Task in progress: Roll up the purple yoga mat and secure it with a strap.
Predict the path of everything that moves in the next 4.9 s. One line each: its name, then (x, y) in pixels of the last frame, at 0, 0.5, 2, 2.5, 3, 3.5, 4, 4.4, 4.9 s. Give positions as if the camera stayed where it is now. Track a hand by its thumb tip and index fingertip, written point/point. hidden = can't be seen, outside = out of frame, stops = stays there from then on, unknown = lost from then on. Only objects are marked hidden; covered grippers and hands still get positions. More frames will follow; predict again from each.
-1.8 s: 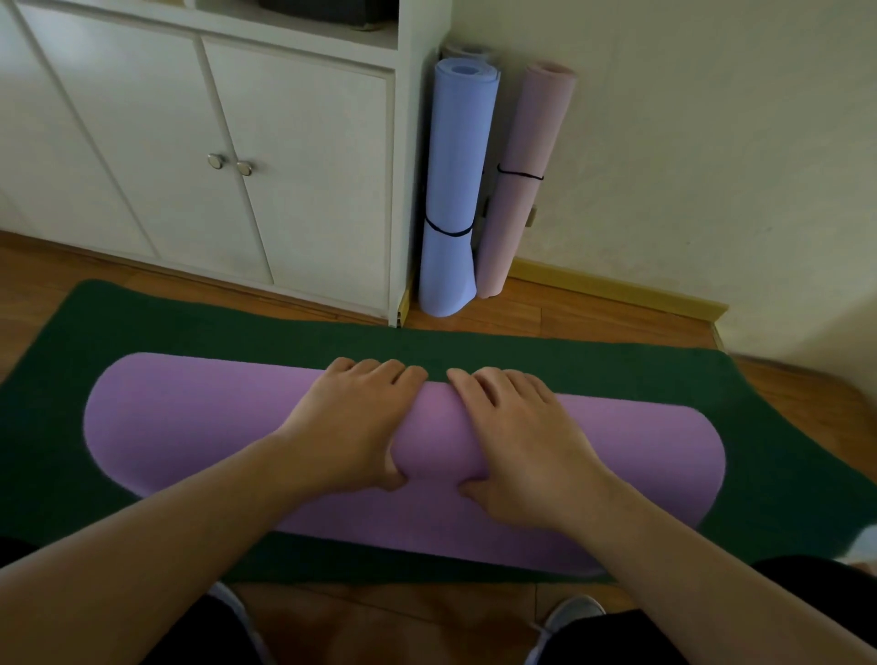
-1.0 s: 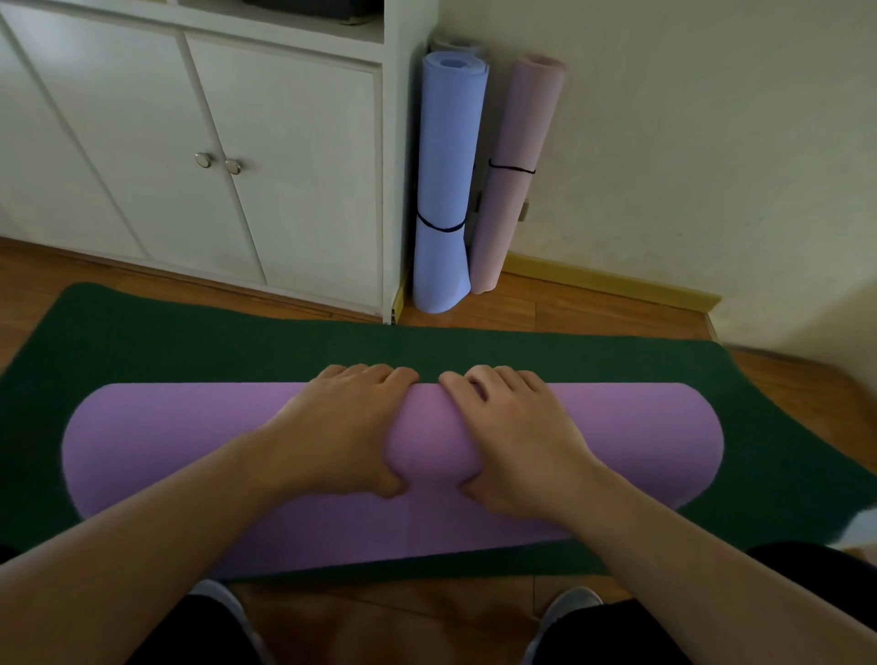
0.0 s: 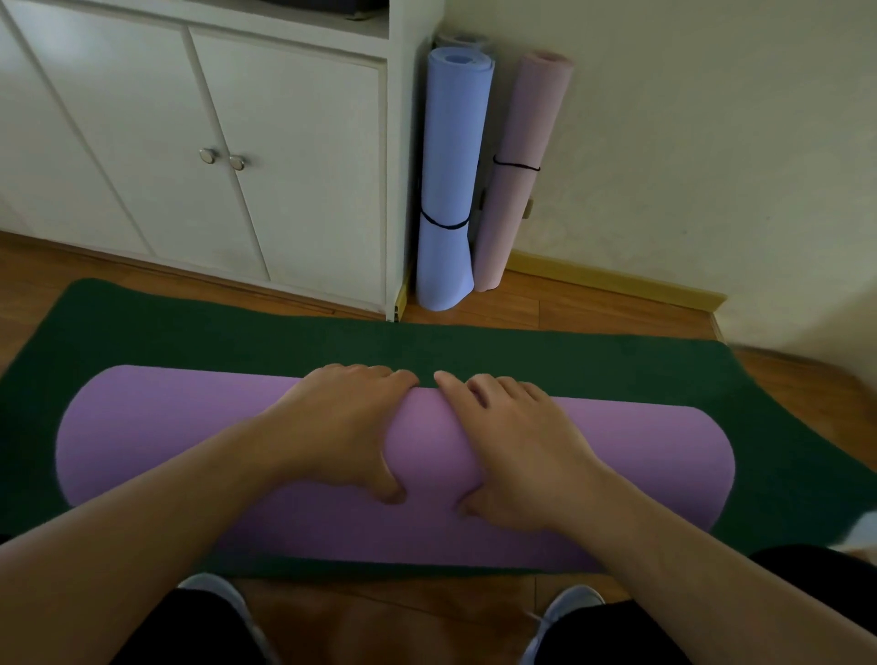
purple yoga mat: (415, 455) (411, 453) (437, 457) (422, 461) (420, 461) (416, 445) (431, 446) (420, 450) (415, 451)
left hand: (415, 495)/(425, 392) (414, 492)/(422, 391) (408, 507)/(432, 376) (418, 500)/(431, 384) (419, 504)/(424, 403) (401, 495)/(411, 396) (418, 497)/(431, 383) (429, 506)/(431, 390) (410, 501)/(410, 402)
right hand: (453, 502)/(439, 365) (447, 505)/(438, 358) (457, 487)/(449, 385) (461, 492)/(444, 382) (454, 511)/(433, 378) (448, 500)/(436, 362) (452, 499)/(445, 376) (458, 493)/(440, 378) (460, 503)/(442, 363)

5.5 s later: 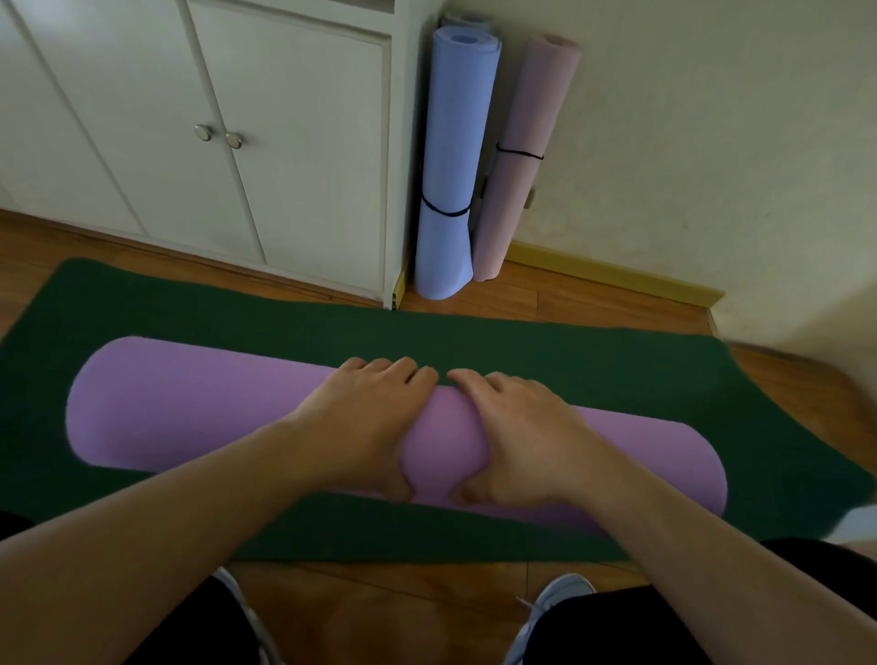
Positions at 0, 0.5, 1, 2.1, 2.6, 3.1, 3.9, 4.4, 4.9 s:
purple yoga mat: (428, 439) (407, 441) (431, 415) (509, 312) (480, 351) (464, 416) (464, 437) (467, 449) (467, 461)
left hand: (422, 496)/(438, 388) (406, 501)/(421, 391) (434, 472)/(446, 366) (541, 397)/(489, 256) (514, 404)/(466, 230) (527, 388)/(458, 219) (546, 397)/(477, 229) (552, 414)/(485, 258) (560, 410)/(485, 270)
right hand: (446, 495)/(445, 368) (463, 491)/(441, 369) (477, 468)/(471, 330) (480, 345)/(564, 221) (456, 385)/(527, 249) (487, 366)/(521, 274) (393, 215)/(424, 255) (419, 135)/(449, 207) (406, 220)/(448, 288)

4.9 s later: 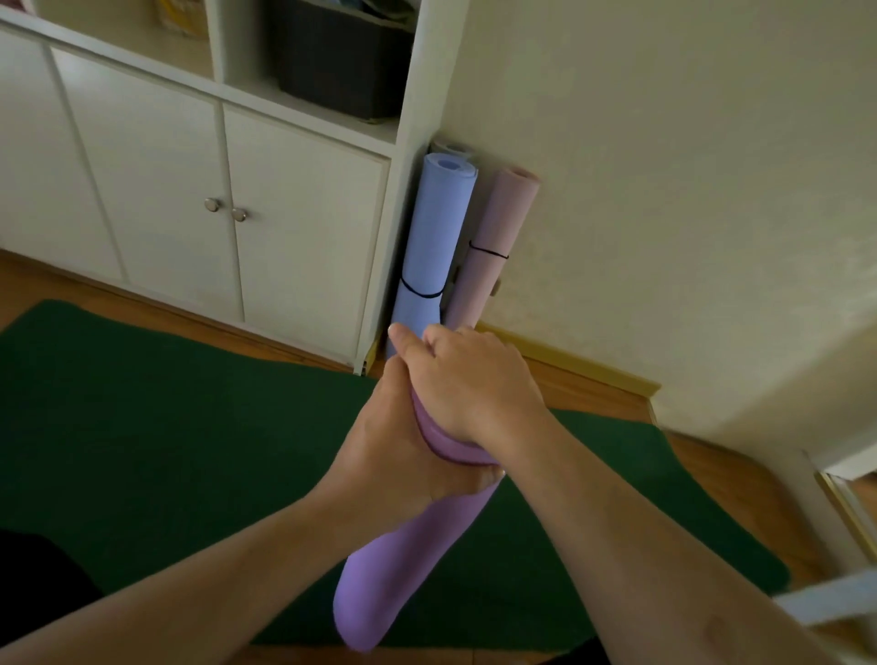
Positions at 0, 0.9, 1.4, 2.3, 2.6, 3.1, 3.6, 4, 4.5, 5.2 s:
purple yoga mat: (428, 521) (419, 416) (407, 416) (375, 471) (403, 455) (501, 476) (582, 527) outside (731, 639) (541, 469)
black elastic loop strap: hidden hidden hidden hidden hidden hidden hidden outside outside (641, 377)
left hand: (505, 480)/(453, 362) (467, 479)/(419, 486) (440, 460)/(413, 498) (508, 502)/(509, 490) (527, 536)/(534, 514) (658, 564)/(615, 406) (666, 630)/(667, 560) outside outside/(753, 615) (574, 453)/(559, 339)
right hand: (396, 320)/(423, 371) (416, 309)/(423, 360) (405, 312)/(424, 357) (346, 429)/(386, 335) (416, 444)/(426, 332) (634, 383)/(630, 410) (704, 594)/(672, 609) outside outside (595, 446)/(610, 345)

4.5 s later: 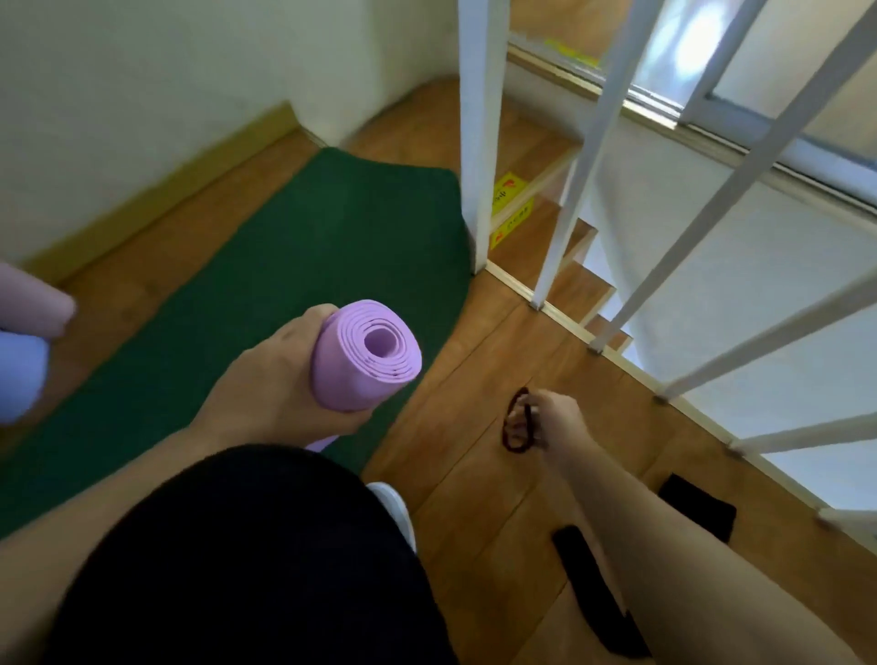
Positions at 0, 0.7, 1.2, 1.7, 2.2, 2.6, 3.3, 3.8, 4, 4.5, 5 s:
purple yoga mat: (349, 373) hidden hidden hidden hidden hidden outside outside outside outside outside
black elastic loop strap: (518, 420) hidden hidden hidden outside outside outside outside outside outside outside

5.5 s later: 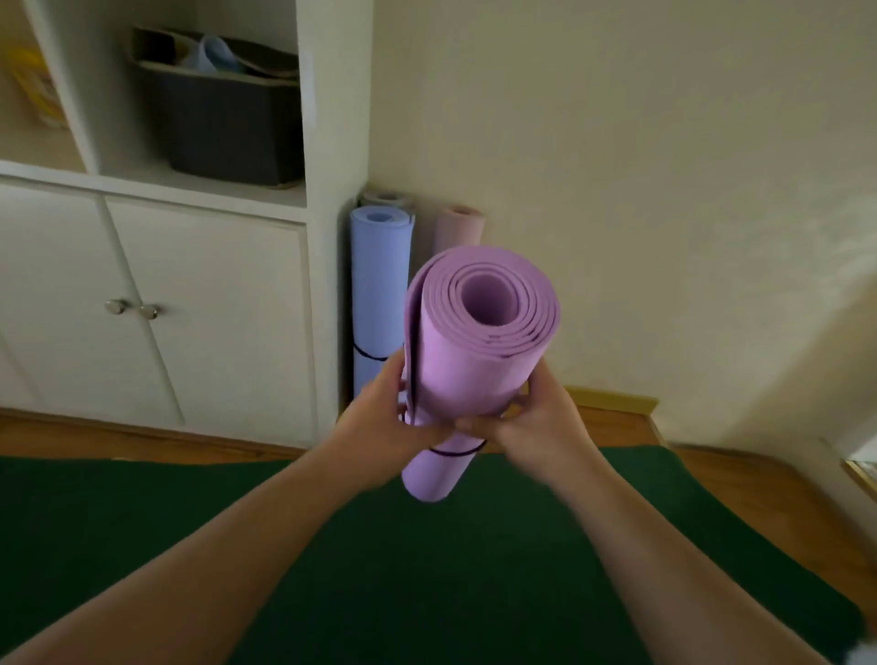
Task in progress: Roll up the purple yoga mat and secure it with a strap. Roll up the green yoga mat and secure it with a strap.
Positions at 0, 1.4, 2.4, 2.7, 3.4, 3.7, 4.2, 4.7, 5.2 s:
purple yoga mat: (463, 384) (441, 318) (451, 314) stops
black elastic loop strap: (455, 451) (439, 351) (444, 343) stops
green yoga mat with grey underside: (432, 569) (432, 569) (432, 569) (432, 569) (105, 625) (62, 633) outside outside (567, 619)
left hand: (461, 424)/(432, 351) (422, 328)/(414, 307) (304, 447)/(315, 441) (64, 587)/(89, 568) outside outside outside (438, 576)/(469, 518) (558, 566)/(632, 518)
right hand: (450, 425)/(489, 341) (436, 317)/(463, 302) (380, 450)/(375, 447) (175, 604)/(159, 599) outside outside outside (474, 503)/(453, 511) (643, 560)/(630, 566)

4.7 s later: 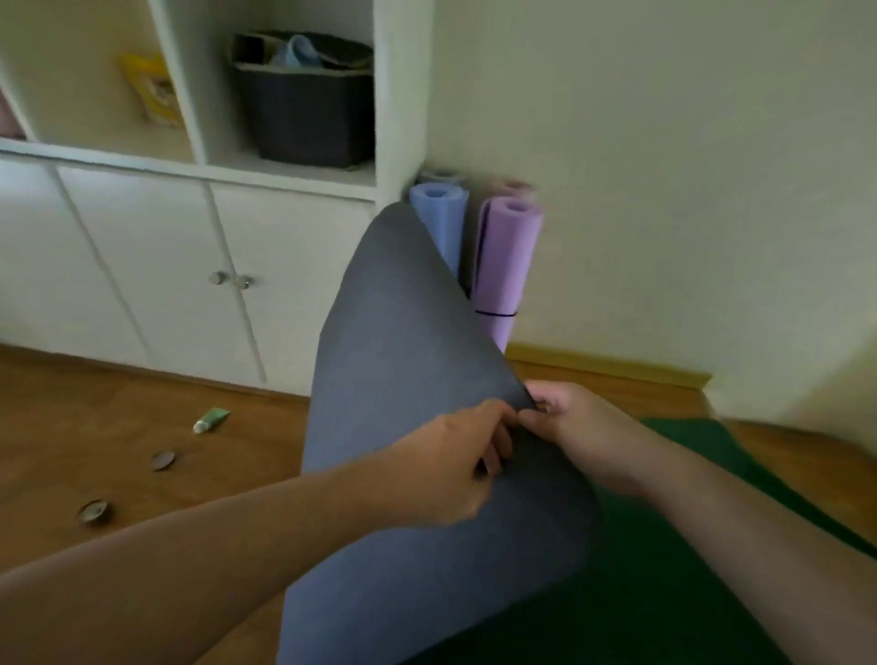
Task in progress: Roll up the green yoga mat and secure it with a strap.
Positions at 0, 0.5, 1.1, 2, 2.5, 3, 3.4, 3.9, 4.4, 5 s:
green yoga mat with grey underside: (459, 562) (532, 542) (514, 560) (539, 488) (588, 434) (616, 429) (640, 443) (555, 488) (506, 498) (479, 532)
left hand: (491, 474)/(517, 434) (593, 493)/(663, 457) (653, 526)/(669, 523) (647, 442)/(671, 412) (707, 366)/(718, 320) (709, 402)/(729, 344) (860, 416)/outside (714, 476)/(695, 361) (529, 477)/(489, 437) (506, 514)/(492, 396)
right hand: (520, 426)/(503, 429) (671, 492)/(660, 497) (741, 643)/outside (690, 454)/(687, 426) (767, 354)/(763, 335) (812, 384)/(794, 350) outside (733, 385)/(725, 360) (616, 386)/(671, 302) (563, 493)/(576, 458)

